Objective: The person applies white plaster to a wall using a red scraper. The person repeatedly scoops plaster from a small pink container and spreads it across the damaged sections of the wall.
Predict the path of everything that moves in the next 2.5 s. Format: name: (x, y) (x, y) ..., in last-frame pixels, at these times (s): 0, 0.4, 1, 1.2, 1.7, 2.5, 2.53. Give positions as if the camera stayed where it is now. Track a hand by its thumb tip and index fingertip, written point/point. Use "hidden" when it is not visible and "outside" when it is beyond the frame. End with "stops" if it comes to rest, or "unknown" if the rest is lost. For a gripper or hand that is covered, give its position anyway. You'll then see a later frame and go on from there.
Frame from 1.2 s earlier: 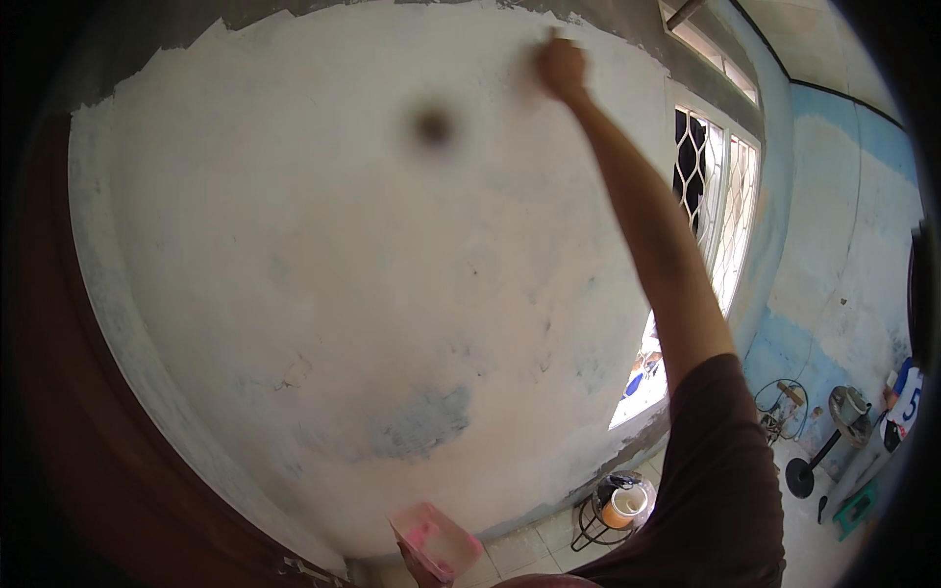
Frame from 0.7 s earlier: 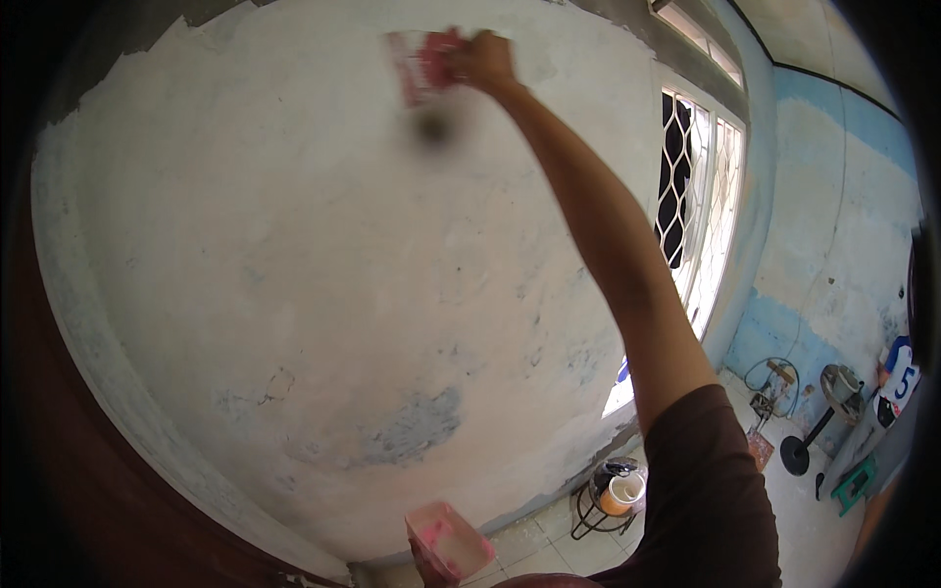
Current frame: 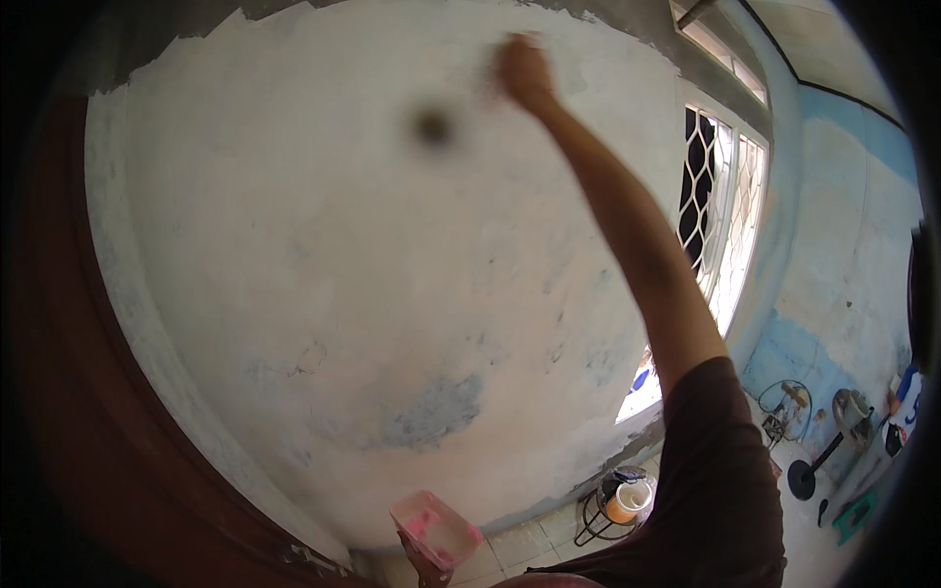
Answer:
red plastic scraper: (497, 72) (359, 99) (411, 60) (485, 69) (691, 108) (490, 58) (510, 60)
small pink plaster container: (437, 529) (430, 538) (400, 545) (417, 534) (484, 512) (496, 521) (490, 521)
left hand: (402, 529)/(426, 509) (390, 534)/(420, 520) (366, 549)/(383, 527) (379, 536)/(401, 516) (450, 519)/(470, 497) (460, 534)/(475, 508) (455, 533)/(471, 507)
right hand: (504, 58)/(508, 52) (365, 110)/(367, 86) (442, 30)/(463, 31) (494, 54)/(517, 51) (694, 111)/(704, 109) (498, 71)/(505, 48) (526, 73)/(535, 54)

